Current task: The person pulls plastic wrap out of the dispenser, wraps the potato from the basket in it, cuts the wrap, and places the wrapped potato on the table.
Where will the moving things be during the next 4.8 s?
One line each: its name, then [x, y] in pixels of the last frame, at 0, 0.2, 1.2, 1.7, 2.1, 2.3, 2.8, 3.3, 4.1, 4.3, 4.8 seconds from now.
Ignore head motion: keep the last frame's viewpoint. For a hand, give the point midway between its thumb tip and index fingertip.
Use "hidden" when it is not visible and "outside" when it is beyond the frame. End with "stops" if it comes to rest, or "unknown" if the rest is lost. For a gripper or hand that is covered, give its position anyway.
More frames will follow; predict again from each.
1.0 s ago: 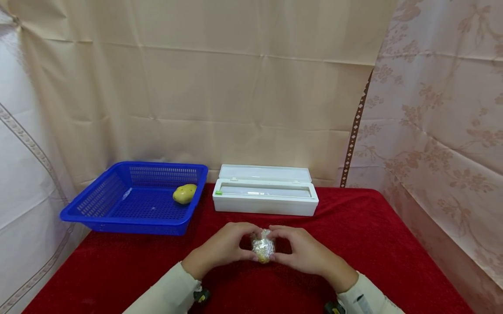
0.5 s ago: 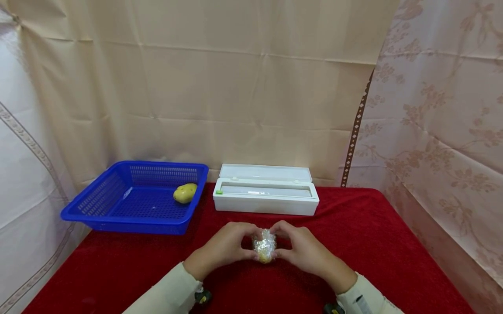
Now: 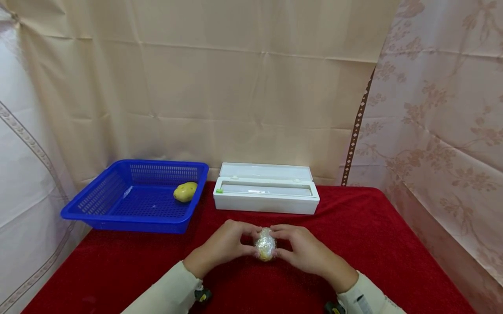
yellow potato in plastic wrap: [265, 247] [266, 245] [266, 249] [268, 249] [269, 248] [269, 249] [282, 247] [321, 244] [347, 240] [346, 240] [339, 241]
left hand: [262, 247] [263, 243] [260, 233] [261, 241] [263, 242] [262, 242] [274, 239] [310, 231] [335, 231] [334, 231] [311, 229]
right hand: [271, 244] [272, 242] [273, 238] [275, 239] [276, 241] [276, 241] [290, 240] [330, 236] [356, 233] [356, 233] [346, 222]

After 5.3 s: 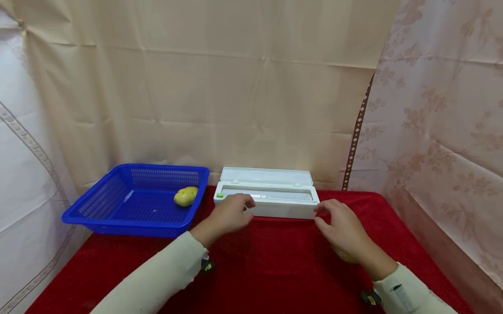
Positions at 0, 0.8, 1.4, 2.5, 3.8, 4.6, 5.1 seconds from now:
clear plastic wrap sheet: hidden [266, 196] [266, 195] [267, 192] [267, 191] [268, 186] [269, 184]
left hand: [255, 211] [232, 191] [230, 194] [231, 186] [229, 182] [227, 176] [227, 172]
right hand: [318, 214] [304, 198] [303, 196] [305, 190] [308, 188] [312, 183] [315, 180]

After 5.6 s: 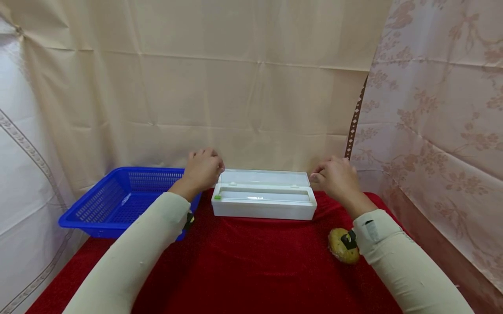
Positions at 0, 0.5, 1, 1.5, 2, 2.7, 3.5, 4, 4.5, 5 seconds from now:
clear plastic wrap sheet: [266, 183] [267, 181] [267, 180] [267, 179] [268, 178] [268, 176] [269, 173] [270, 171] [271, 172] [272, 181]
left hand: [224, 170] [223, 166] [222, 164] [221, 162] [222, 157] [219, 151] [214, 147] [211, 145] [208, 149] [203, 166]
right hand: [313, 178] [316, 173] [319, 169] [321, 166] [321, 164] [325, 160] [331, 153] [335, 150] [342, 154] [349, 172]

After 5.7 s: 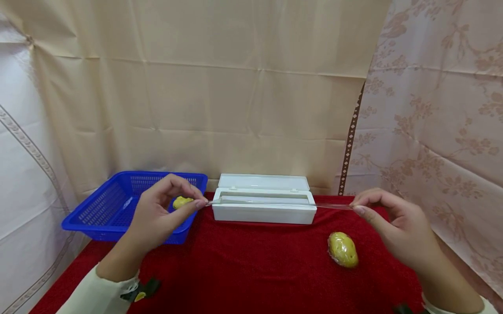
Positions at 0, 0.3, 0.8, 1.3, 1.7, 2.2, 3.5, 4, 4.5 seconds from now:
clear plastic wrap sheet: [273, 202] [272, 217] [270, 242] [268, 256] stops
left hand: [198, 201] [197, 228] [200, 273] [206, 299] [216, 308] [217, 310] [219, 296] [200, 217] [190, 184]
right hand: [357, 209] [356, 238] [351, 277] [340, 303] [329, 313] [324, 308] [300, 264] stops

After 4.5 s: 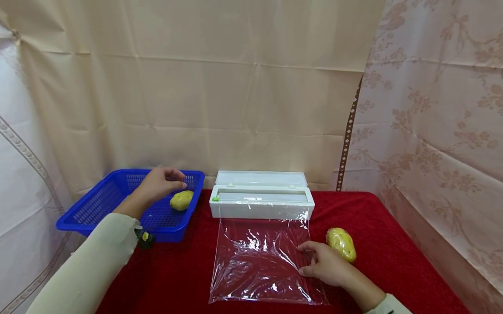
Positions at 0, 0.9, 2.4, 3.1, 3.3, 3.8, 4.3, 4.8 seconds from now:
yellow potato: [182, 201] [182, 201] [184, 170] [219, 199] [231, 215] [255, 247] [266, 265] [265, 267]
left hand: [187, 182] [183, 188] [180, 167] [212, 196] [224, 212] [249, 242] [261, 257] [261, 259]

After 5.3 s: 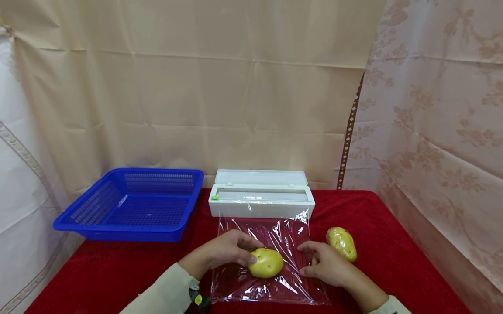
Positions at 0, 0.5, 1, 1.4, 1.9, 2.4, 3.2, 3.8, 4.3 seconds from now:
clear plastic wrap sheet: [265, 253] [265, 253] [265, 253] [264, 252] [264, 250] [264, 244] [263, 241] stops
left hand: [261, 254] [254, 255] [230, 294] [225, 300] [219, 293] [222, 282] [223, 262] [226, 254] [230, 259]
right hand: [298, 261] [299, 261] [298, 275] [309, 306] [310, 305] [310, 288] [305, 262] [300, 258] [297, 259]

